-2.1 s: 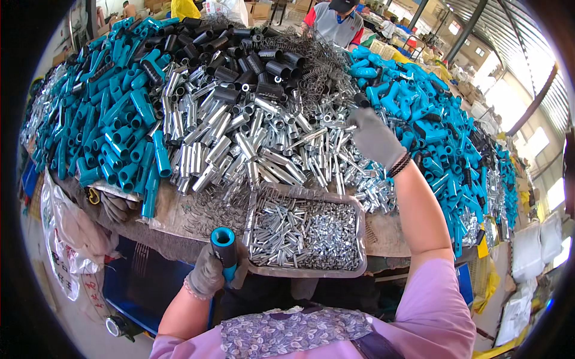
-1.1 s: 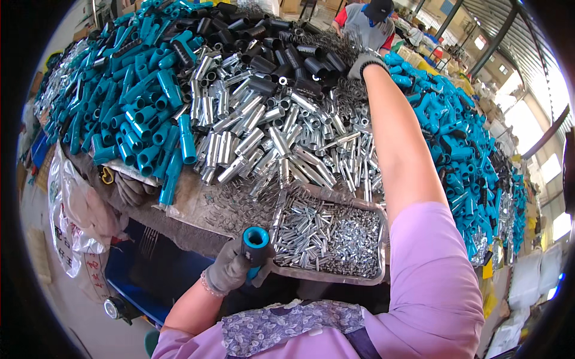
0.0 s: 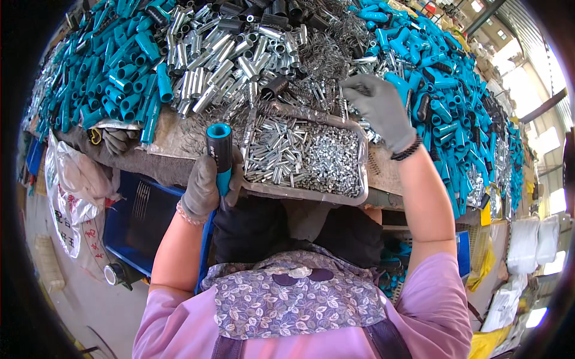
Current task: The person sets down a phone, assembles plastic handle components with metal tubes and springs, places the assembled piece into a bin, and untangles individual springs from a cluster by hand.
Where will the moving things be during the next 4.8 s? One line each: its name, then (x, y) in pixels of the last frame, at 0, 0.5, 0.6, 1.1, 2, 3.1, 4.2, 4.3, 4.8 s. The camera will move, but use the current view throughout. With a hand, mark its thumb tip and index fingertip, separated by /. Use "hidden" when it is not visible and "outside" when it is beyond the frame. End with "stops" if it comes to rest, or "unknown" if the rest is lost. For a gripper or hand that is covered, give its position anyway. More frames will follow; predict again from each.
teal tube with black grip sleeve: (220, 153) (220, 151) (217, 149) (223, 150) (226, 146) (203, 191) (256, 230) (268, 227) (295, 234)
single coil spring: hidden hidden hidden hidden hidden (271, 46) (301, 216) (323, 214) (318, 224)
tangled cluster of springs: (325, 65) (332, 71) (327, 70) (310, 63) (317, 69) hidden (327, 66) stops
left hand: (201, 164)/(242, 157) (203, 162)/(241, 155) (199, 159)/(237, 153) (203, 158)/(241, 154) (206, 155)/(245, 150) (188, 201)/(223, 195) (263, 249)/(261, 224) (274, 247)/(272, 223) (300, 255)/(298, 230)
right hand: (346, 94)/(345, 88) (370, 98)/(371, 94) (356, 98)/(350, 94) (321, 44)/(317, 38) (319, 55)/(312, 55) (269, 35)/(269, 35) (314, 221)/(310, 209) (338, 220)/(337, 207) (353, 148)/(346, 134)

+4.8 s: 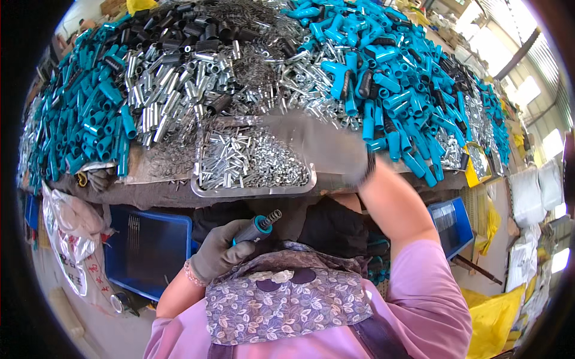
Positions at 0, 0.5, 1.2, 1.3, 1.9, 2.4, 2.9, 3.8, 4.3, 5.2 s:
teal tube with black grip sleeve: (252, 231) (223, 234) (261, 279) (265, 279) (261, 288) (271, 282) (254, 276) (201, 278) (167, 274) (197, 270)
teal pistol-grip handle: (338, 75) (295, 156) (313, 258) (323, 262) (320, 271) (322, 270) (297, 262) (179, 254) (131, 285) (142, 275)
single coil spring: (271, 218) (236, 215) hidden hidden hidden hidden hidden hidden hidden hidden
small metal tube fitting: hidden hidden hidden hidden hidden hidden hidden hidden (262, 190) (273, 258)
left hand: (257, 248)/(256, 227) (226, 250)/(224, 225) (264, 295)/(260, 274) (267, 291)/(257, 269) (269, 302)/(264, 276) (270, 293)/(269, 269) (265, 296)/(268, 270) (228, 289)/(231, 284) (202, 264)/(215, 252) (250, 270)/(258, 259)
right hand: (278, 140)/(273, 130) (283, 163)/(285, 138) (309, 273)/(302, 265) (314, 263)/(300, 254) (357, 251)/(343, 223) (327, 257)/(305, 238) (316, 249)/(296, 227) (306, 102)/(300, 92) (271, 194)/(264, 182) (278, 262)/(275, 251)

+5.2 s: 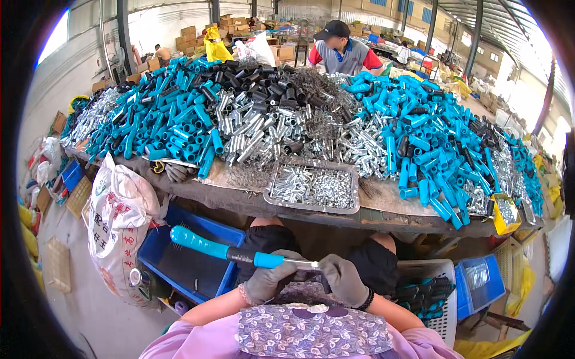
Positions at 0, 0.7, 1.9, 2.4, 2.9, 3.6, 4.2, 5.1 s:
teal tube with black grip sleeve: (246, 258) (245, 258) (290, 231) (334, 248) (326, 255) (320, 261) hidden hidden
teal pistol-grip handle: (196, 242) (195, 246) (266, 186) (353, 249) (344, 257) (335, 264) hidden hidden
left hand: (294, 264)/(303, 260) (291, 263)/(299, 256) (315, 261)/(313, 258) (312, 247)/(317, 239) (289, 241)/(294, 233) (281, 245)/(279, 230) (312, 274)/(312, 269) (315, 276)/(313, 274)
right hand: (318, 269)/(317, 261) (318, 265)/(316, 252) (350, 259)/(343, 256) (350, 253)/(353, 247) (341, 256)/(341, 256) (331, 263)/(330, 259) (316, 279)/(316, 281) (319, 278)/(322, 279)

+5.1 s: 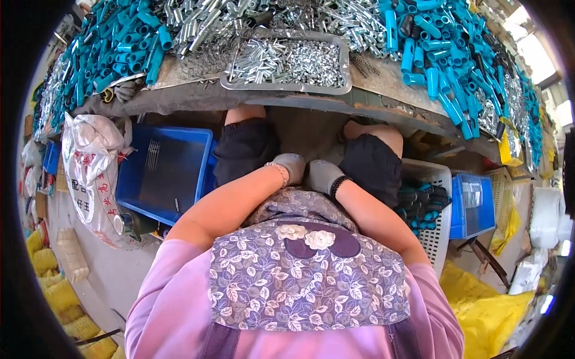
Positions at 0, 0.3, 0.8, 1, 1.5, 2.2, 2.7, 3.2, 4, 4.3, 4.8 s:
left hand: (303, 173)/(302, 170) (298, 175)/(299, 174) (305, 172)/(309, 168) (317, 158)/(320, 151) (320, 159)/(324, 146) (311, 168)/(316, 157) (311, 172)/(321, 160) (314, 189)/(336, 145) (290, 176)/(299, 154) (273, 168)/(281, 153) (254, 94)/(263, 82)
right hand: (308, 176)/(312, 176) (311, 176)/(317, 176) (320, 171)/(321, 168) (325, 157)/(328, 155) (325, 162)/(328, 162) (299, 151)/(310, 139) (316, 162)/(326, 156) (406, 247)/(416, 235) (401, 195)/(399, 186) (393, 147)/(388, 140) (373, 60)/(371, 50)

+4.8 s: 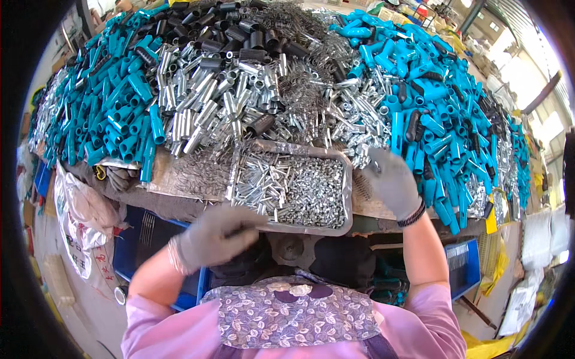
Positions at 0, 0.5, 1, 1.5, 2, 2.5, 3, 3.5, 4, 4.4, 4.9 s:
tangled cluster of springs: (302, 97) (301, 88) (301, 88) (251, 93) (255, 97) (257, 103) (246, 102) (216, 83) (243, 121) (294, 155) (293, 168)
left hand: (252, 236)/(261, 223) (307, 124)/(309, 109) (280, 94)/(285, 91) (218, 88)/(232, 76) (221, 87)/(235, 83) (227, 95)/(235, 79) (218, 97)/(231, 88) (199, 83)/(209, 70) (217, 116)/(233, 105) (281, 152)/(284, 139) (290, 158)/(292, 148)
right hand: (370, 171)/(370, 158) (366, 138)/(362, 126) (347, 141)/(345, 136) (378, 169)/(379, 152) (312, 114)/(309, 99) (309, 120)/(304, 115) (363, 158)/(364, 134) (298, 89)/(292, 83) (282, 142)/(293, 106) (312, 186)/(317, 160) (321, 190)/(325, 166)

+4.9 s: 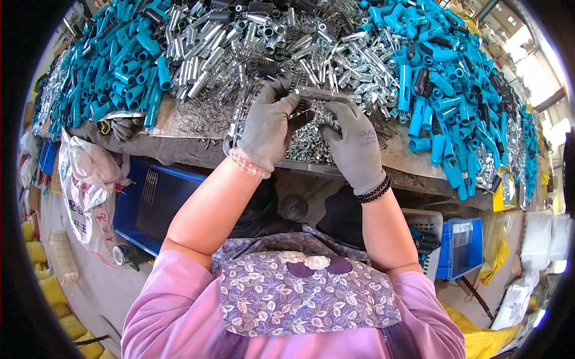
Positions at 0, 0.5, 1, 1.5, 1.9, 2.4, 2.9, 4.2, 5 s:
tangled cluster of springs: (296, 102) (291, 97) (289, 93) (300, 104) (299, 95) (298, 115) (308, 101) (317, 102) (296, 92)
left hand: (294, 93)/(296, 85) (276, 87)/(282, 81) (289, 100)/(289, 80) (297, 100)/(300, 88) (296, 103)/(291, 85) (303, 97)/(311, 105) (307, 105)/(305, 109) (314, 108)/(311, 110) (288, 99)/(296, 88)
right hand: (325, 129)/(330, 105) (321, 119)/(319, 100) (307, 107)/(311, 92) (321, 105)/(324, 92) (333, 94)/(318, 95) (317, 102)/(317, 90) (325, 99)/(323, 95) (322, 108)/(322, 100) (315, 94)/(311, 85)

